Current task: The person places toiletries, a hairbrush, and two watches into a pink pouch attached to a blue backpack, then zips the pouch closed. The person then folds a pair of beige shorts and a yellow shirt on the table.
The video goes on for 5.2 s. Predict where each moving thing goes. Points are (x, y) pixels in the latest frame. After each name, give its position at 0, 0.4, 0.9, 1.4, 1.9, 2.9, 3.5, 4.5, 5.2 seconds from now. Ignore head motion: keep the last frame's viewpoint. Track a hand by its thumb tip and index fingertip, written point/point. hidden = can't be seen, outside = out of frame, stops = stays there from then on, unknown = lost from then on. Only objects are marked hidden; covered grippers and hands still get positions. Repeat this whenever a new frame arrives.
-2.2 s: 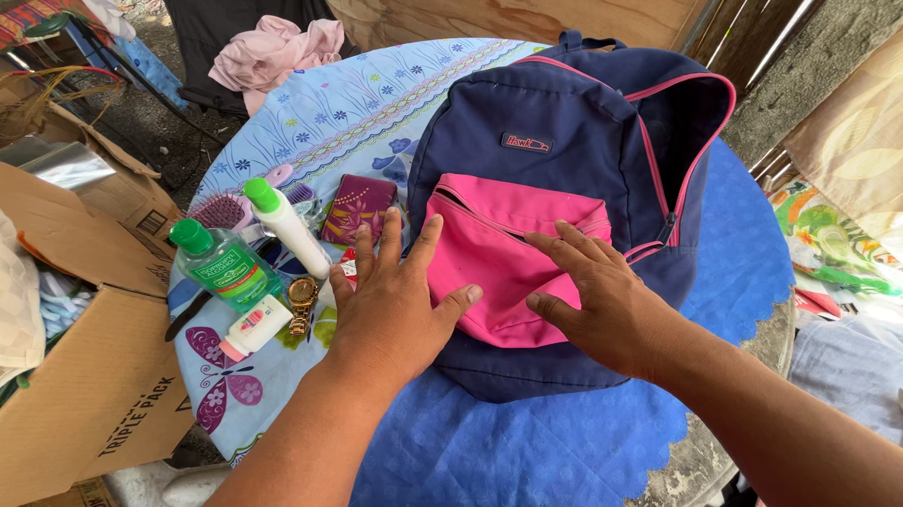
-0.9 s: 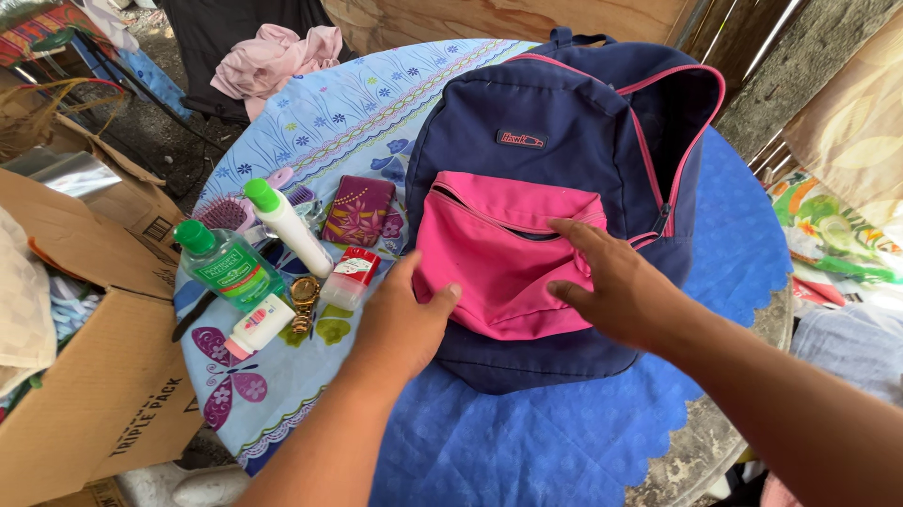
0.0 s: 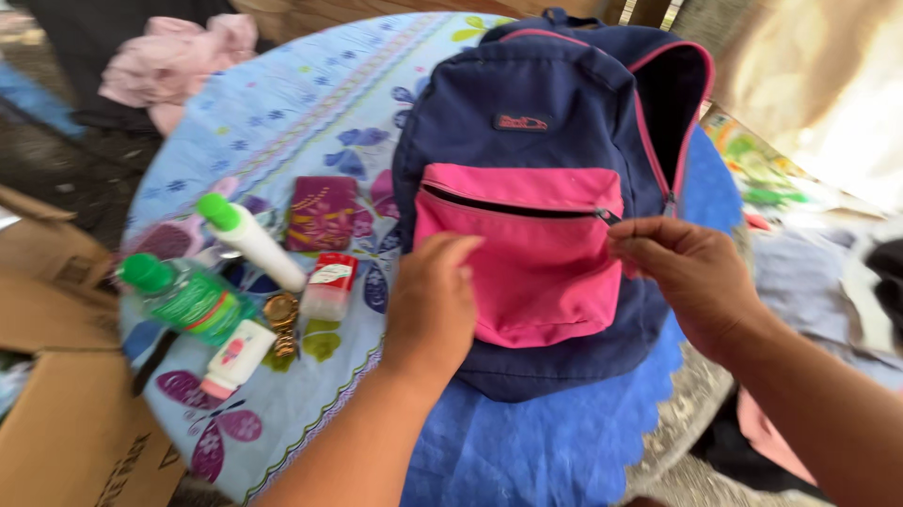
navy backpack with pink front pouch: (543, 197) (555, 224) (581, 262) (605, 241) (603, 261) (606, 266) (623, 263) (583, 239) (583, 239)
clear green bottle: (186, 299) (186, 299) (186, 299) (186, 299) (186, 299) (186, 299) (186, 299) (186, 299) (192, 242)
left hand: (469, 269)/(474, 233) (549, 276)/(554, 248) (555, 382)/(556, 367) (577, 351)/(574, 334) (590, 342)/(574, 329) (586, 332)/(589, 316) (583, 322)/(602, 320) (216, 321)/(206, 313) (161, 234)/(193, 208)
right hand: (622, 241)/(610, 237) (649, 240)/(652, 222) (568, 249)/(551, 233) (586, 276)/(578, 264) (580, 270)/(579, 249) (631, 222)/(633, 213) (614, 237)/(593, 220) (319, 245)/(328, 245) (216, 247)/(224, 185)

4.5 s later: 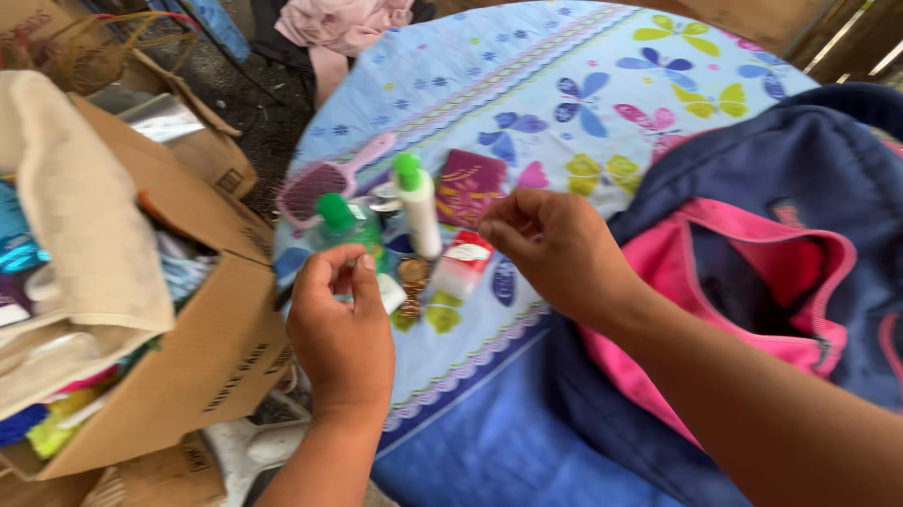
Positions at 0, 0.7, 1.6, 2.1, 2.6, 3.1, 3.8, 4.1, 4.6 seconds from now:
navy backpack with pink front pouch: (762, 289) (762, 289) (797, 324) (786, 318) (766, 317) (755, 305) (713, 278) stops
clear green bottle: (347, 232) (392, 193) (721, 277) hidden hidden hidden hidden hidden hidden
white bottle with green cap: (418, 206) (418, 206) (418, 206) (418, 206) (418, 206) (418, 206) (408, 195) (420, 147) (651, 171)
left hand: (367, 267)/(358, 256) (383, 181)/(398, 160) (673, 264)/(654, 233) (706, 286)/(687, 247) (535, 302)/(504, 301) (434, 249)/(385, 233) (436, 209)/(405, 157) (456, 122)/(403, 106) (583, 156)/(581, 143)
right hand: (484, 224)/(487, 225) (417, 205)/(430, 145) (740, 302)/(720, 290) (669, 339)/(643, 328) (664, 335)/(642, 342) (685, 249)/(699, 219) (481, 235)/(477, 233) (476, 215)/(489, 168) (651, 220)/(625, 178)

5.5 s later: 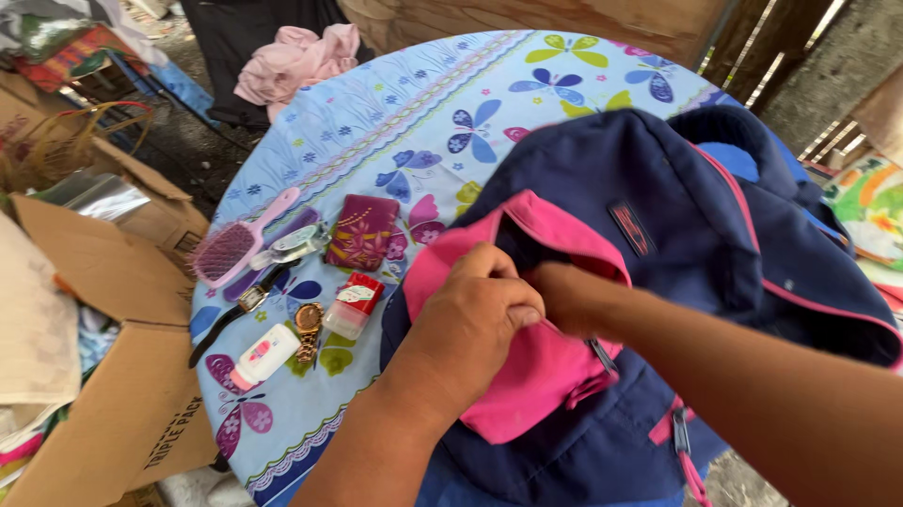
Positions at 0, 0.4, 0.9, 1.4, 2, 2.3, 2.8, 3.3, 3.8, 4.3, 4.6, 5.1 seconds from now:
navy backpack with pink front pouch: (621, 303) (590, 301) (588, 295) (577, 271) (577, 271) (577, 271) (577, 271) (564, 299) (578, 288) (579, 290) (545, 281) (465, 270)
red deodorant stick with clear cap: (353, 306) (353, 306) (353, 306) (353, 306) (353, 306) (360, 280) (322, 251) (561, 203) hidden hidden hidden hidden
small white bottle with pink cap: (264, 356) (264, 356) (264, 356) (264, 356) (264, 356) (264, 356) (264, 356) (264, 356) (264, 356) (264, 356) (264, 356) (271, 322)
left hand: (534, 314)/(533, 314) (516, 319)/(518, 314) (365, 315)/(364, 297) (270, 306)/(280, 301) (232, 255)/(230, 255) (294, 295)/(290, 288) (296, 237)/(311, 232) (495, 317)/(497, 308) (500, 331)/(514, 324) (443, 345)/(418, 314) (416, 313)/(403, 287) (278, 317)/(263, 337)
right hand: (517, 306)/(507, 302) (517, 310)/(505, 303) (487, 206)/(488, 216) (337, 315)/(342, 322) (346, 283)/(350, 275) (338, 291)/(364, 226) (320, 258)/(332, 249) (543, 204)/(565, 173) (473, 302)/(467, 293) (483, 267)/(466, 273) (491, 251)/(476, 258) (391, 198)/(403, 232)

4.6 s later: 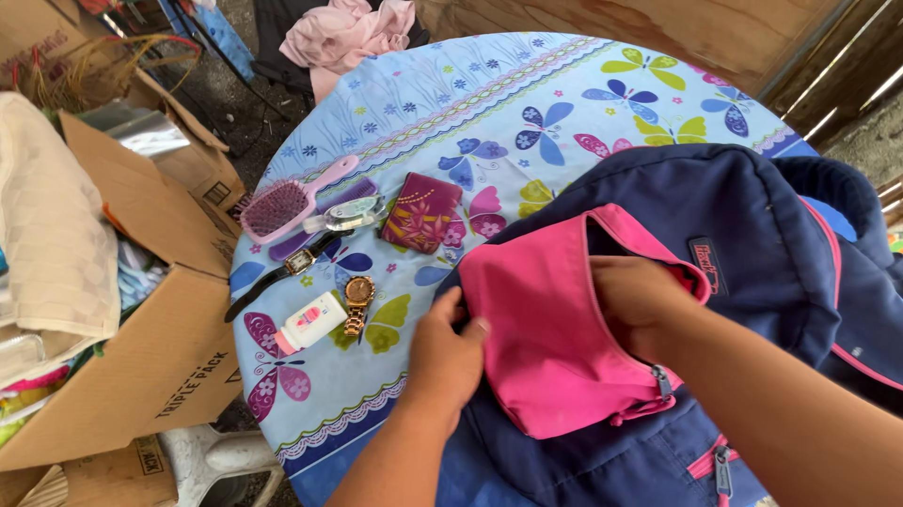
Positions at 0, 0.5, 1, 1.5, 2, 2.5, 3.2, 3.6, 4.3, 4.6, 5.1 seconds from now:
navy backpack with pink front pouch: (663, 324) (593, 300) (593, 300) (655, 322) (697, 346) (683, 342) (661, 353) (653, 340) (639, 319) (639, 319) (667, 340)
small white bottle with pink cap: (312, 321) (323, 303) (357, 245) (652, 254) (603, 318) hidden hidden hidden hidden hidden hidden
small clear bottle with white cap: (347, 214) (347, 214) (347, 214) (347, 214) (347, 214) (347, 214) (347, 214) (347, 214) (345, 196) (484, 198) (641, 322)
left hand: (485, 324)/(471, 293) (330, 300)/(308, 317) (349, 260)/(330, 210) (614, 299)/(587, 289) (566, 313)/(544, 303) (545, 322)/(527, 327) (518, 284)/(511, 291) (475, 269)/(466, 265) (337, 201)/(325, 193) (503, 192)/(478, 175) (609, 390)/(612, 385)
right hand: (574, 273)/(555, 278) (506, 206)/(509, 243) (387, 281)/(406, 240) (651, 252)/(658, 247) (588, 319)/(593, 316) (582, 372)/(575, 376) (572, 299)/(553, 310) (574, 256)/(609, 246) (466, 271)/(470, 278) (479, 246)/(493, 181) (639, 313)/(645, 293)

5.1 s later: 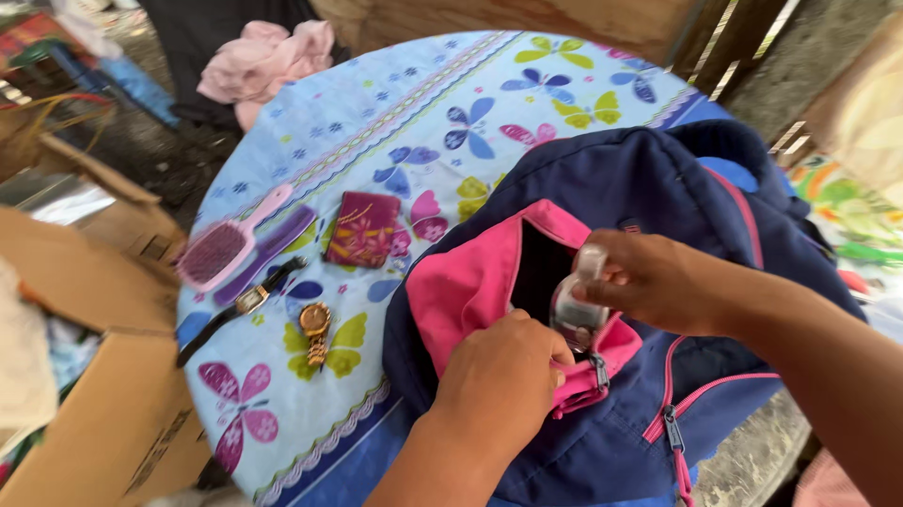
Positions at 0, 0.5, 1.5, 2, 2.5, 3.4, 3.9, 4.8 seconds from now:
navy backpack with pink front pouch: (607, 310) (626, 325) (591, 299) (591, 299) (591, 299) (642, 315) (624, 310) (552, 283)
purple floral wallet: (363, 228) (363, 228) (361, 223) (370, 225) (546, 181) (543, 266) hidden hidden
left hand: (560, 369)/(563, 363) (583, 382)/(592, 372) (348, 244)/(323, 231) (360, 241)/(344, 244) (478, 196)/(443, 185) (525, 276)/(525, 232) (559, 270)/(584, 251) (296, 279)/(302, 274)
right hand: (576, 291)/(581, 270) (540, 365)/(518, 358) (456, 252)/(462, 269) (430, 259)/(433, 270) (547, 183)/(546, 184) (582, 287)/(573, 281) (545, 294)/(544, 280) (402, 274)/(397, 278)

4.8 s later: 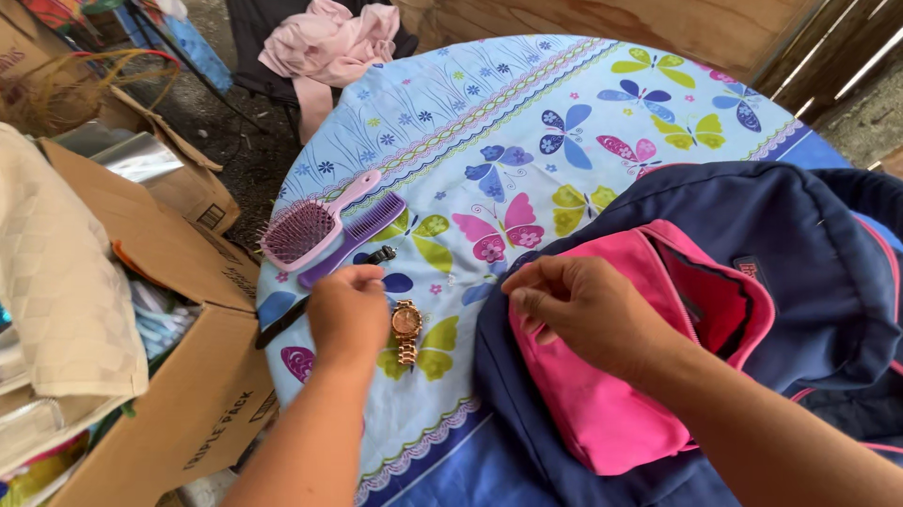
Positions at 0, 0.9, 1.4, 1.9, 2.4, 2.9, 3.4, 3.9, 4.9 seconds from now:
navy backpack with pink front pouch: (698, 331) (698, 331) (784, 357) (810, 379) (740, 354) (662, 312) (662, 312) (662, 312) (779, 375)
purple comb: (353, 239) (564, 179) (686, 303) (624, 297) hidden hidden hidden hidden hidden
pink paddle hairbrush: (312, 228) (312, 228) (312, 228) (312, 228) (312, 228) (312, 228) (320, 237) (344, 235) (755, 285)
left hand: (375, 281)/(380, 276) (514, 242)/(520, 234) (640, 308)/(627, 277) (653, 323)/(641, 301) (555, 275)/(547, 275) (303, 268)/(305, 267) (301, 273)/(304, 271) (305, 251)/(305, 249) (676, 322)/(631, 297)
right hand: (516, 297)/(503, 298) (541, 244)/(541, 227) (684, 344)/(707, 364) (652, 343)/(658, 357) (657, 260)/(657, 291) (476, 295)/(479, 324) (450, 271)/(451, 296) (457, 278)/(463, 304) (772, 303)/(752, 259)

